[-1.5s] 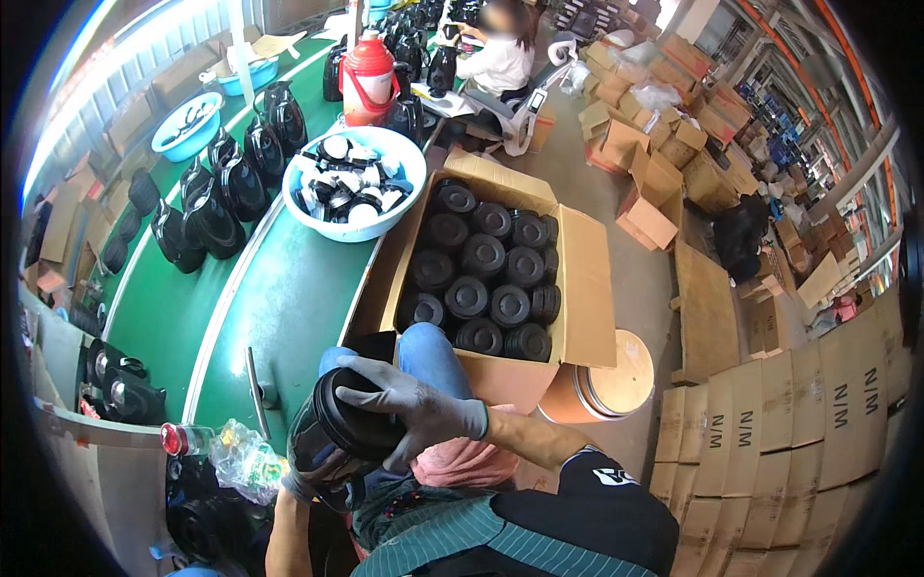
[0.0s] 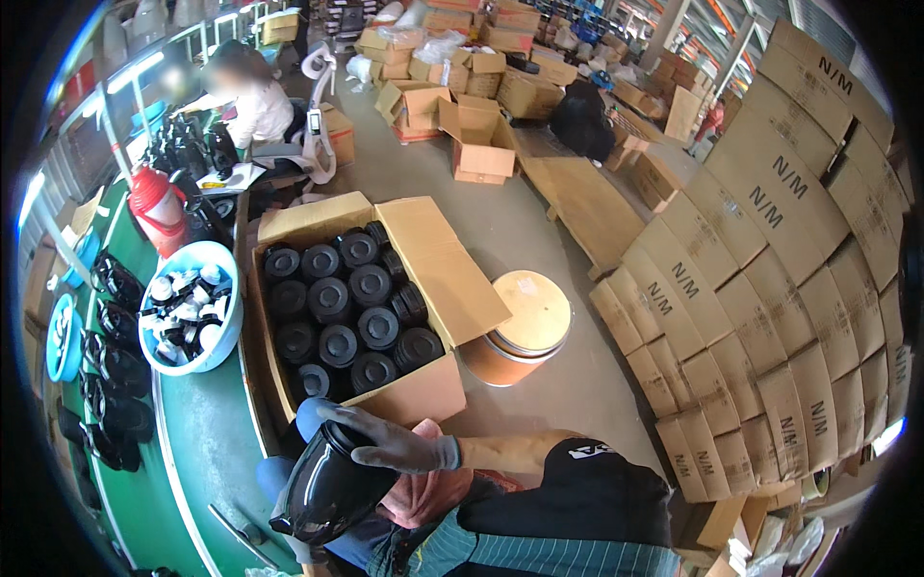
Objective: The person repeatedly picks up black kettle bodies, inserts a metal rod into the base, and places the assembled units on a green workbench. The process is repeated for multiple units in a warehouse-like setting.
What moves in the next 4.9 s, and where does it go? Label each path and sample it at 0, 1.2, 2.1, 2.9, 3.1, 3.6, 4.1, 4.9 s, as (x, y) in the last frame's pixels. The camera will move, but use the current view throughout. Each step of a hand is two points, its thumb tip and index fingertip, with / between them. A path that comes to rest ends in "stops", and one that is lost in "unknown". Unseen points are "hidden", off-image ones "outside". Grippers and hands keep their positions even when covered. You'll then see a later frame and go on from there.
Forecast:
black kettle body: (329, 488) (319, 469) (314, 510) (314, 491) (300, 490) (299, 502) (307, 512) (325, 514)
round black base cap: (357, 440) (336, 426) (317, 469) (331, 438) (309, 438) (317, 464) (312, 477) (327, 488)
right hand: (354, 458)/(323, 407) (339, 440)/(298, 402) (337, 515)/(281, 468) (315, 441)/(292, 413) (304, 466)/(282, 410) (336, 508)/(288, 449) (351, 522)/(281, 476) (382, 533)/(294, 480)

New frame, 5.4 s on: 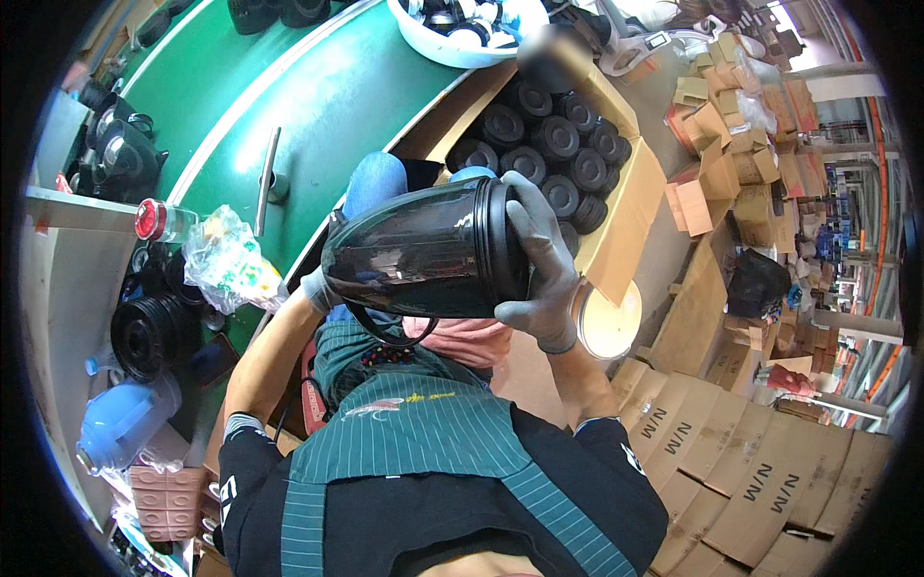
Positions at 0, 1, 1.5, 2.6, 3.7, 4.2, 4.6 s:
black kettle body: (411, 252) (414, 248) (430, 239) (399, 234) (476, 231) (471, 244) (430, 269)
round black base cap: (505, 248) (486, 243) (511, 238) (491, 228) hidden hidden (472, 226)
left hand: (379, 253)/(405, 226) (350, 224)/(365, 199) (366, 216)/(366, 181) (333, 224)/(348, 198) (448, 292)/(463, 224) (498, 320)/(463, 255) (380, 334)/(370, 318)
right hand: (478, 320)/(503, 204) (495, 203)/(450, 197) (526, 209)/(491, 176) (503, 201)/(472, 168) (485, 243)/(511, 204) (531, 256)/(490, 226) (473, 237)/(466, 191)

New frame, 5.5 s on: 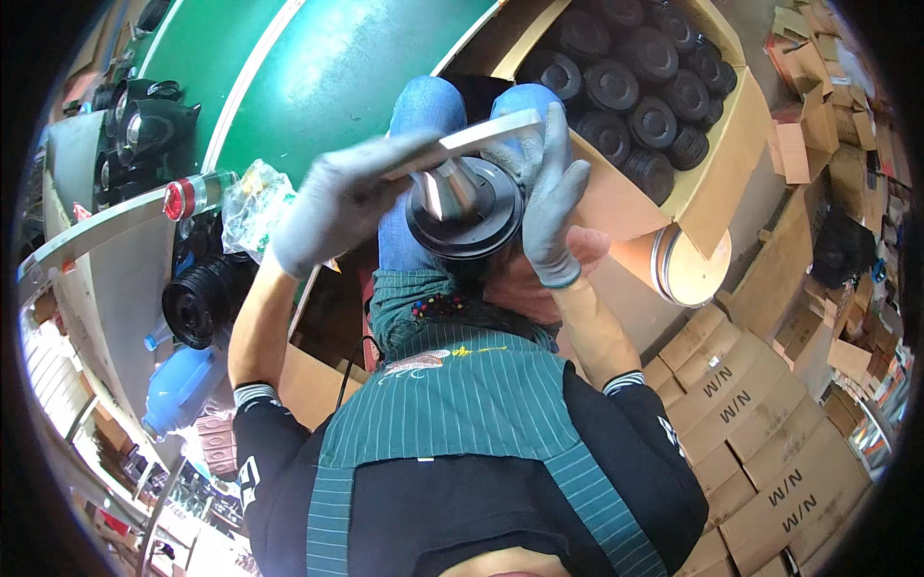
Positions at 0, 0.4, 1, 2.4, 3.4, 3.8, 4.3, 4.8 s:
black kettle body: (465, 257) (472, 293) stops
round black base cap: (463, 211) (487, 220) (460, 254) (470, 273) (451, 233) (450, 243) (467, 244) (467, 239)
metal T-handle wrench: (452, 156) (477, 170) (457, 228) (457, 267) (436, 194) (430, 217) (472, 223) (449, 209)
left hand: (402, 180)/(424, 134) (489, 256)/(467, 169) (432, 118)/(469, 155) (367, 187)/(372, 181) (454, 223)/(393, 227) (461, 240)/(394, 245) (473, 250)/(438, 220) (460, 238)/(423, 205)
right hand: (597, 163)/(550, 106) (488, 92)/(446, 86) (542, 286)/(547, 292) (501, 76)/(406, 78) (557, 110)/(506, 83) (460, 89)/(491, 133) (566, 152)/(569, 194) (519, 92)/(526, 142)

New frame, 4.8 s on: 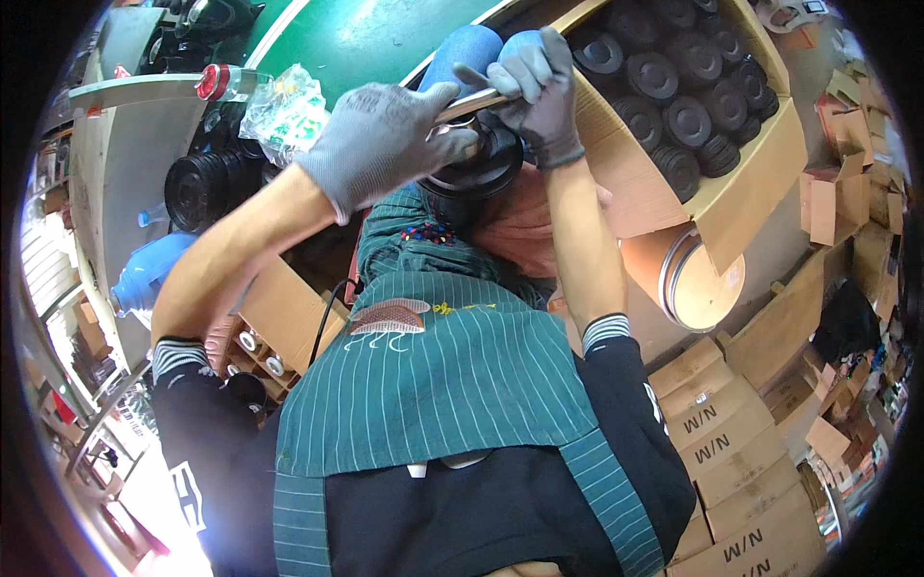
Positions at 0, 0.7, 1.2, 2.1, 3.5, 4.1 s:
black kettle body: (469, 202) (469, 202) (469, 202) (469, 202) (469, 202) (469, 230)
round black base cap: (474, 154) (492, 161) (468, 162) (479, 178) (485, 157) (475, 215)
metal T-handle wrench: (462, 113) (484, 116) (470, 131) (490, 154) (369, 16) (359, 37)
left hand: (466, 142)/(437, 106) (509, 153)/(465, 106) (460, 158)/(475, 112) (487, 77)/(501, 87) (353, 22)/(369, 43) (374, 57)/(355, 28)
right hand: (554, 31)/(553, 80) (525, 27)/(526, 65) (560, 76)/(563, 115) (529, 279)/(562, 247) (570, 189)/(591, 139) (464, 290)/(531, 188)

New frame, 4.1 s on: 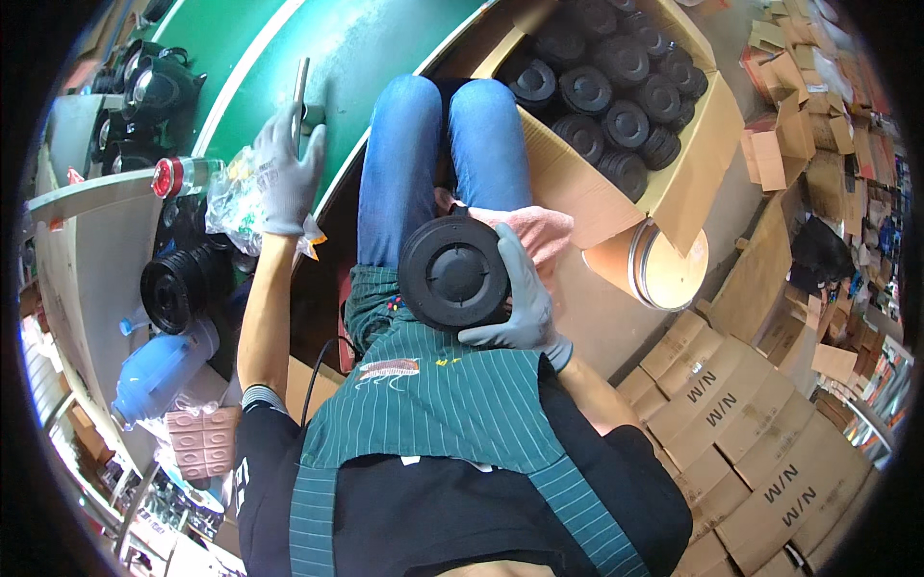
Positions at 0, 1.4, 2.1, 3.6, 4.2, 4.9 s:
black kettle body: (453, 288) (465, 132) (282, 1) outside stops
round black base cap: (455, 273) (527, 79) outside hidden hidden hidden
black kettle body: (163, 87) (163, 87) (163, 87) (165, 89) (291, 69) (467, 167)
left hand: (321, 132)/(297, 104) (425, 218)/(412, 175) (287, 56)/(255, 29) (173, 94)/(154, 81) (248, 150)/(238, 117) (329, 216)/(356, 152)
right hand: (458, 342)/(501, 237) (575, 119)/(503, 80) (520, 99)/(457, 99) (505, 90)/(443, 92) (364, 132)/(309, 31) (535, 207)/(558, 159)

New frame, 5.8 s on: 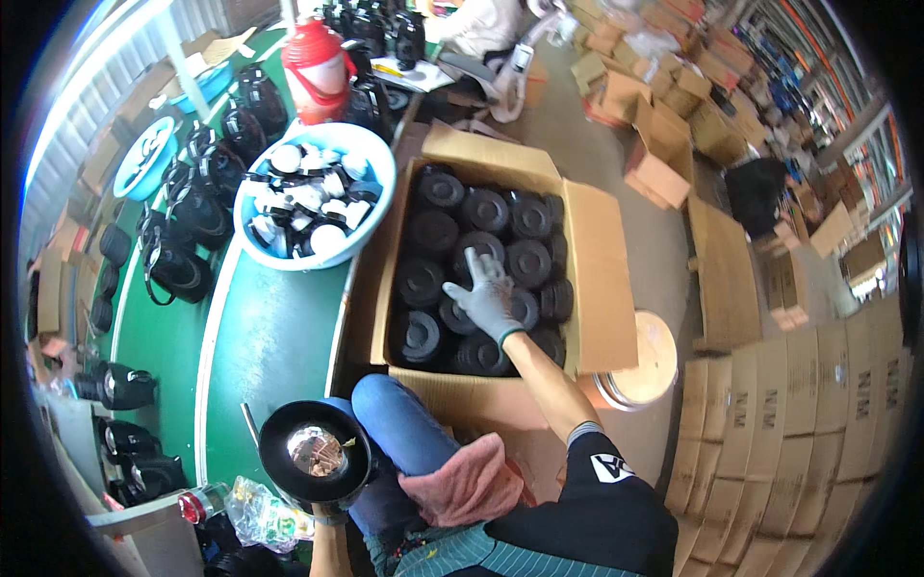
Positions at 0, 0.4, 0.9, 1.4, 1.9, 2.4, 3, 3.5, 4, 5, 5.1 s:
black kettle body: (316, 454) (343, 452) (339, 457) (347, 546) (339, 566) (358, 561) (353, 549) (367, 540) (360, 547) (382, 559) (378, 559)
round black base cap: (479, 257) (480, 253) (432, 353) (397, 512) (410, 510) (441, 454) (422, 489) (431, 475) (430, 490) (389, 497) (389, 493)
left hand: (347, 461)/(338, 442) (352, 448)/(338, 427) (358, 464)/(336, 433) (390, 496)/(379, 460) (372, 510)/(380, 481) (334, 508)/(321, 489) (335, 490)/(316, 464) (327, 497)/(316, 476) (313, 495)/(311, 476) (280, 443)/(244, 437) (279, 434)/(256, 432)
right hand: (447, 288)/(473, 249) (457, 270)/(475, 231) (427, 390)/(426, 309) (428, 550)/(364, 496) (446, 550)/(381, 499) (429, 463)/(411, 416) (441, 518)/(387, 435) (404, 466)/(382, 418) (442, 510)/(397, 443) (391, 487)/(365, 445) (416, 459)/(371, 433)

